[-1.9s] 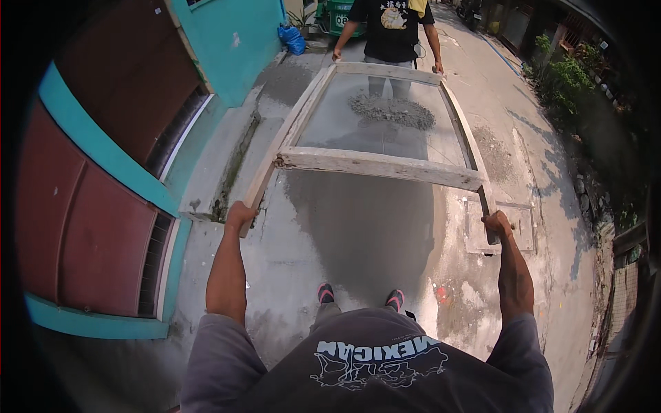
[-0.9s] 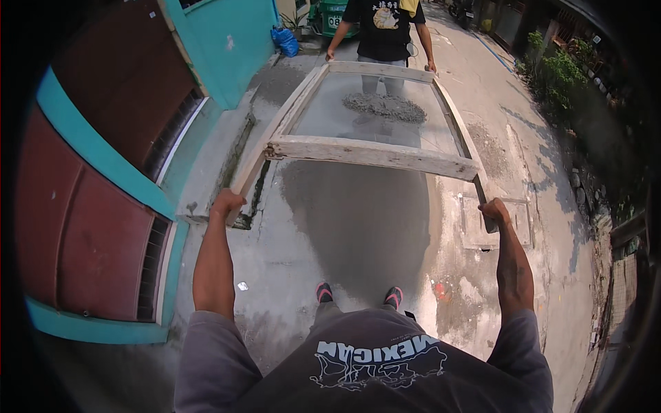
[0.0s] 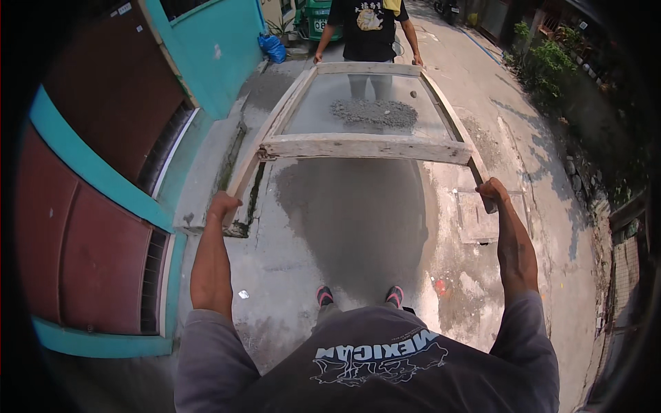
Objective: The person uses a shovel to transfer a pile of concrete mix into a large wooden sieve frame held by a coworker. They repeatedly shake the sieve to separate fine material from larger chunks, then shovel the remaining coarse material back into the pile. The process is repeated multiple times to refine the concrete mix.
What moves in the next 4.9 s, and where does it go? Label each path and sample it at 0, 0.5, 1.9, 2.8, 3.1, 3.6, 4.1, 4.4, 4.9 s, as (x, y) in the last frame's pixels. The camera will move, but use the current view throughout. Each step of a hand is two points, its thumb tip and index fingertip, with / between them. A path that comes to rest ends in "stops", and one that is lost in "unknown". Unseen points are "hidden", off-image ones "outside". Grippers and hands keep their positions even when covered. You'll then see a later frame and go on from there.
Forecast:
wooden sieve frame with wire mesh: (368, 104) (362, 178) (356, 136) (359, 172) (344, 109) (354, 166) (324, 126) (314, 134) (315, 124)
left hand: (232, 215)/(221, 215) (268, 349)/(260, 346) (248, 255)/(238, 254) (266, 326)/(257, 322) (229, 216)/(219, 215) (274, 330)/(263, 327) (237, 239)/(230, 236) (224, 241)/(216, 238) (221, 228)/(215, 225)
right hand: (464, 193)/(472, 195) (466, 314)/(476, 311) (465, 225)/(473, 229) (462, 290)/(471, 286) (463, 181)/(470, 186) (468, 286)/(478, 284) (454, 217)/(461, 217) (437, 243)/(443, 245) (409, 248)/(421, 248)

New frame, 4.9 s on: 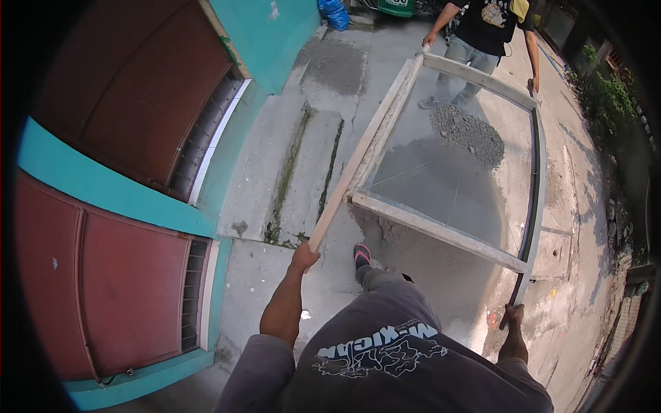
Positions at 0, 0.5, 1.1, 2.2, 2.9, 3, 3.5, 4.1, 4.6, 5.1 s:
wooden sieve frame with wire mesh: (462, 148) (436, 99) (410, 75) (472, 68) (456, 56) (473, 57) (427, 65) (437, 128) (433, 166) (448, 213)
left hand: (320, 252)/(309, 244) (294, 164)/(285, 158) (273, 104)/(269, 100) (351, 112)/(347, 122) (333, 115)/(330, 124) (348, 126)/(345, 134) (288, 115)/(280, 119) (293, 207)/(289, 205) (291, 264)/(281, 261) (341, 317)/(335, 313)
right hand: (508, 306)/(516, 308) (488, 229)/(496, 234) (428, 171)/(437, 179) (521, 64)/(534, 65) (497, 52)/(509, 50) (527, 54)/(539, 53) (477, 141)/(490, 147) (499, 259)/(512, 262) (493, 318)/(499, 318) (499, 333)/(503, 333)

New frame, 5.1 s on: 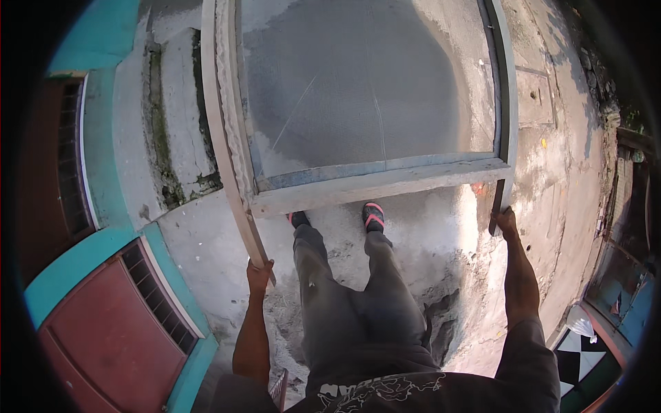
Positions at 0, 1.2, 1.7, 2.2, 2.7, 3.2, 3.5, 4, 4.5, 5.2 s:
wooden sieve frame with wire mesh: (367, 67) (368, 131) (355, 139) (377, 104) stops
shovel with wooden shaft and D-grip: hidden hidden hidden hidden hidden hidden (399, 400) (399, 400) (408, 378) (390, 386)
left hand: (271, 261)/(263, 258) (293, 223)/(299, 215) (295, 184)/(293, 181) (317, 255)/(314, 259) unknown
right hand: (494, 214)/(499, 211) (461, 193)/(466, 193) (463, 237)/(467, 238) (435, 293)/(435, 294) (460, 307)/(459, 294) (472, 240)/(469, 238) (473, 185)/(472, 182) outside (431, 401)/(427, 399) outside

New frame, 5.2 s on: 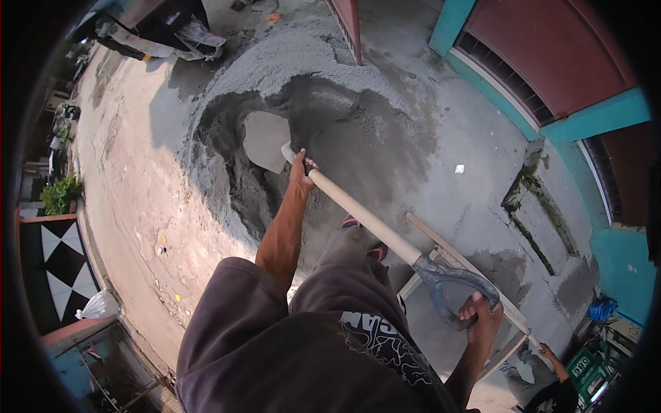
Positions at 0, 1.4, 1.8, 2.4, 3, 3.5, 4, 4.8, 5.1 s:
shovel with wooden shaft and D-grip: (351, 206) (436, 166) (481, 207) (460, 170) (426, 170) (397, 180) (389, 259) (403, 302) (412, 294)
left hand: (302, 151)/(306, 157) (397, 146)/(398, 150) (479, 195)/(477, 199) (446, 157)/(445, 158) (413, 159)/(412, 160) (389, 159)/(388, 161) (402, 232)/(400, 232) (421, 310)/(423, 304) (432, 296)/(430, 291)
right hand: (475, 295)/(474, 302) (536, 222)/(535, 226) (550, 308)/(550, 309) (528, 220)/(525, 224) (501, 244)/(500, 250) (468, 280)/(466, 281) (375, 371)/(373, 370) (287, 308)/(289, 303) (305, 344)/(301, 344)

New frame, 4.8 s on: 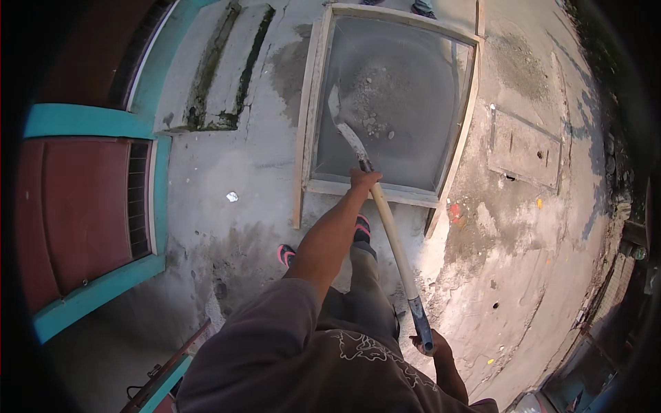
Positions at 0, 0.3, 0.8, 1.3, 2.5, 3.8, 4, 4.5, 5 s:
shovel with wooden shaft and D-grip: (379, 196) (355, 207) (326, 214) (266, 227) (347, 269) (315, 222) (289, 204) (237, 188) (225, 245)
left hand: (375, 176)/(368, 175) (343, 190)/(341, 192) (314, 206)/(316, 208) (262, 232)/(263, 232) (330, 259)/(330, 262) (303, 212)/(305, 214) (274, 199)/(278, 200) (227, 197)/(231, 197) (226, 259)/(227, 259)
right hand: (421, 335)/(415, 335) (458, 307)/(458, 313) (475, 169)/(481, 182) (289, 139)/(299, 142) (477, 261)/(480, 268) (471, 220)/(473, 231) (426, 147)/(430, 156) (255, 102)/(267, 99) (229, 170)/(237, 172)

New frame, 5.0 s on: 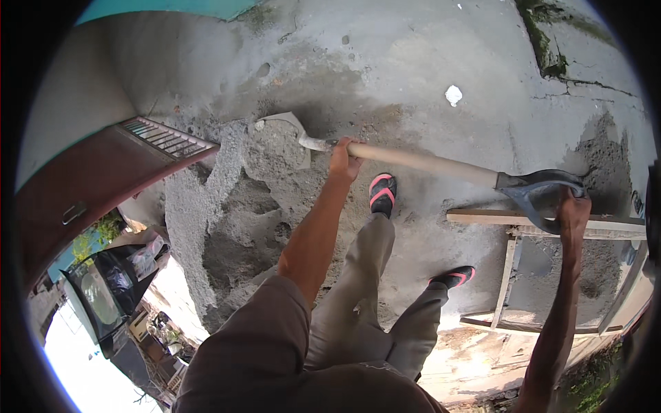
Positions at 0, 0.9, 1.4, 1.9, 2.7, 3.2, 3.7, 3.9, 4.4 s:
shovel with wooden shaft and D-grip: (398, 157) (423, 309) (453, 325) (510, 332) (506, 266) (403, 168) (393, 220) (399, 253) (426, 326)
left hand: (348, 139)/(348, 139) (407, 276)/(399, 271) (470, 320)/(466, 307) (527, 345)/(534, 330) (505, 245)/(503, 245) (385, 151)/(386, 153) (375, 198)/(374, 199) (384, 229)/(379, 228) (432, 304)/(422, 295)
right hand: (563, 182)/(559, 195) (493, 360)/(490, 365) (404, 389)/(399, 393) (401, 377)/(399, 379) (548, 371)/(543, 373) (555, 198)/(555, 208) (526, 269)/(523, 277) (513, 313)/(510, 320) (448, 387)/(445, 390)

